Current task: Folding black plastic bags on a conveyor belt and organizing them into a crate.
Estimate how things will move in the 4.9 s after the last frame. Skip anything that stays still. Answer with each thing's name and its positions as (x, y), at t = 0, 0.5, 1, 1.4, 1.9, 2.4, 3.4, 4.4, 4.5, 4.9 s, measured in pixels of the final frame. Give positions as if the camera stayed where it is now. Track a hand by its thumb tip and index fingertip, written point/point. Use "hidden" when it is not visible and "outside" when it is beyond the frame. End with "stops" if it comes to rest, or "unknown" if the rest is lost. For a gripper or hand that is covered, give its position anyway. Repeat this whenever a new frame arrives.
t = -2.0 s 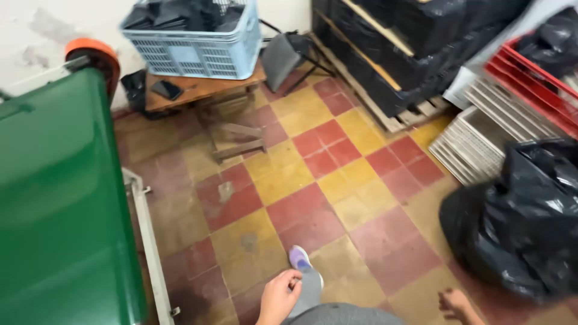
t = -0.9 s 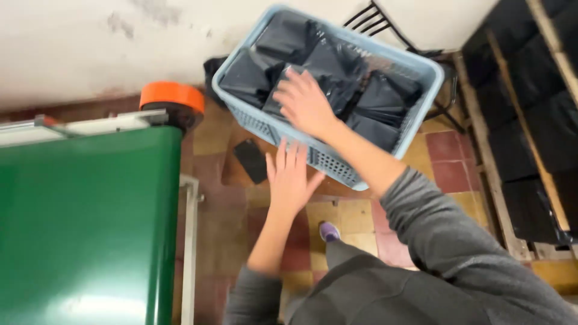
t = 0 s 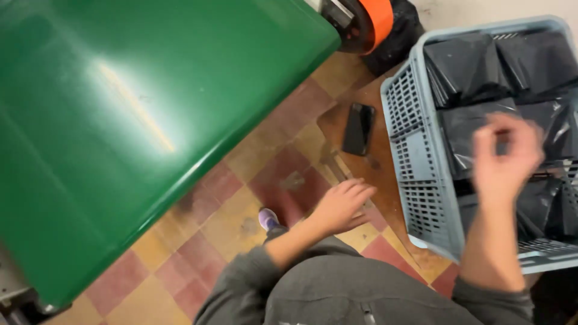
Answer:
left hand: (367, 220)/(373, 189) (195, 244)/(187, 232) (218, 219)/(214, 204) (255, 176)/(251, 160) (233, 177)/(226, 163) (127, 210)/(105, 204) (115, 211)/(91, 207) (102, 231)/(82, 220) (102, 229)/(83, 218) (125, 233)/(94, 218)
right hand: (485, 129)/(489, 123) (340, 124)/(374, 120) (345, 127)/(380, 114) (329, 163)/(348, 143) (248, 148)/(243, 130) (172, 174)/(155, 152) (159, 164)/(149, 134) (130, 187)/(112, 153) (132, 190)/(113, 156) (134, 215)/(106, 182)

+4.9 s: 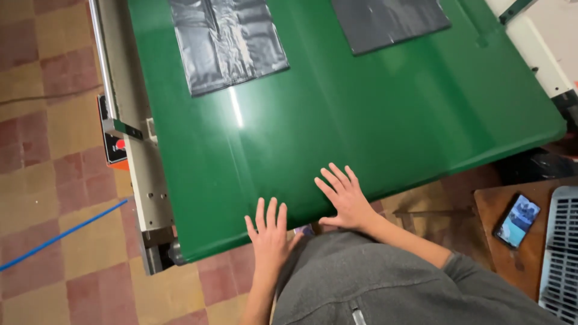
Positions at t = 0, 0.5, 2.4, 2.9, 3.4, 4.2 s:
black plastic bag: (228, 41) (259, 129) (263, 110) stops
black plastic bag: (390, 21) (390, 21) (422, 118) (444, 74) (440, 90) (435, 64)
left hand: (301, 233)/(284, 205) (276, 240)/(254, 209) (355, 79)/(349, 52) (365, 37)/(363, 29) unknown
right hand: (319, 220)/(317, 179) (320, 221)/(305, 189) (437, 69)/(441, 58) unknown

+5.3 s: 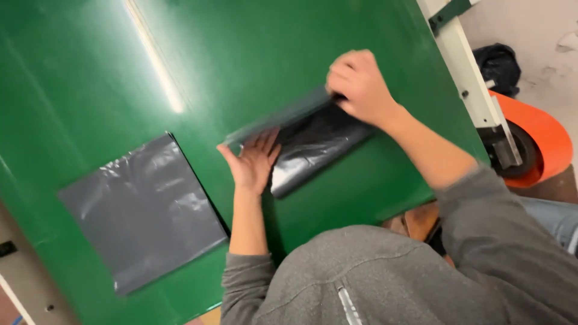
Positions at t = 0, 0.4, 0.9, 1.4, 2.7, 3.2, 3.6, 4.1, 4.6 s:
black plastic bag: (143, 212) (143, 212) (143, 212) (143, 212) (133, 238) (133, 276) (171, 254) (192, 235) (321, 189)
black plastic bag: (305, 140) (308, 145) (314, 145) (329, 162) (307, 191) (307, 191) (307, 191) (307, 191) (330, 169)
left hand: (224, 142)/(264, 125) (268, 161)/(248, 152) (303, 158)/(269, 127) (318, 185)/(316, 192) (57, 258)/(108, 224) (113, 306)/(82, 295) (159, 292)/(154, 288) (171, 230)/(156, 228) (289, 172)/(283, 168)
right hand: (335, 96)/(332, 90) (351, 151)/(349, 139) (322, 124)/(335, 84) (332, 207)/(323, 201) (160, 188)/(153, 183) (204, 262)/(188, 257) (167, 301)/(149, 294) (207, 246)/(205, 234) (347, 184)/(372, 173)

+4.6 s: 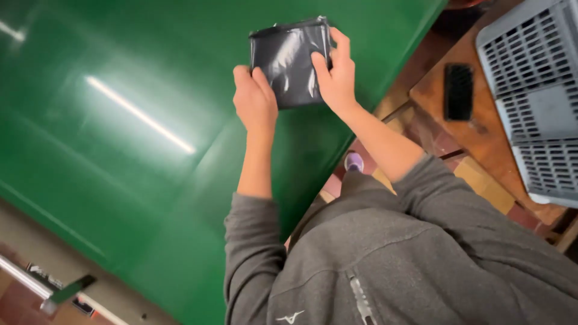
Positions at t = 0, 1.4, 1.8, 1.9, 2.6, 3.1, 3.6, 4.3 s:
black plastic bag: (289, 67) outside hidden hidden hidden hidden hidden hidden
black plastic bag: hidden hidden outside outside (332, 17) (286, 31) (278, 25) (313, 41)
left hand: (256, 71)/(252, 74) (370, 112)/(361, 101) (369, 125)/(355, 108) (366, 121)/(355, 103) (363, 107)/(357, 93) (216, 35)/(202, 27) (259, 36)/(264, 32) (307, 58)/(280, 39)
right hand: (313, 57)/(328, 34) outside outside outside outside outside outside (291, 56)/(278, 24)

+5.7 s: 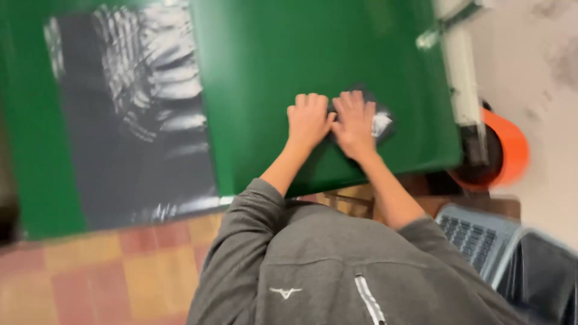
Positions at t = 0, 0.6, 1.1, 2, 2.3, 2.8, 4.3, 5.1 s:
black plastic bag: (361, 117) (359, 124) (359, 124) (359, 124) (359, 124) (359, 124) (357, 121) (360, 131)
black plastic bag: (134, 113) (157, 143) (145, 130) (161, 95) (158, 91) (137, 118) (341, 124) (354, 124)
left hand: (326, 115)/(316, 108) (100, 244)/(103, 233) (15, 230)/(26, 213) (56, 98)/(45, 93) (98, 78)/(115, 73) (66, 144)/(39, 115) (332, 111)/(320, 98) (368, 114)/(367, 101)
right hand: (330, 125)/(335, 100) (219, 223)/(193, 220) (184, 183)/(170, 177) (172, 36)/(172, 16) (160, 40)/(160, 27) (166, 131)/(153, 122) (372, 133)/(391, 130) (392, 138)/(432, 121)

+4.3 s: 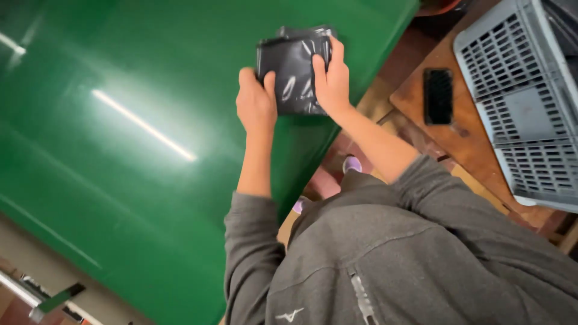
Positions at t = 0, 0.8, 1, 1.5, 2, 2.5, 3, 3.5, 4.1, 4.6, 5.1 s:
black plastic bag: (303, 61) (314, 65) (359, 52) outside outside outside hidden hidden hidden hidden hidden
black plastic bag: (294, 77) (316, 61) (365, 46) outside outside outside hidden hidden hidden hidden hidden
black plastic bag: hidden hidden hidden hidden hidden hidden outside outside (275, 70) (276, 74) (271, 73)
left hand: (271, 76)/(255, 77) (303, 48)/(292, 41) (368, 34)/(362, 19) outside outside outside (338, 144)/(317, 118) (331, 153)/(307, 124) (288, 108)/(287, 105) (208, 69)/(206, 73) (254, 77)/(256, 75)
right hand: (314, 58)/(326, 40) (335, 44)/outside (374, 38)/outside outside outside outside (368, 100)/(358, 100) (392, 80)/(374, 85) (387, 39)/(372, 22) (262, 3)/outside (265, 16)/(254, 6)

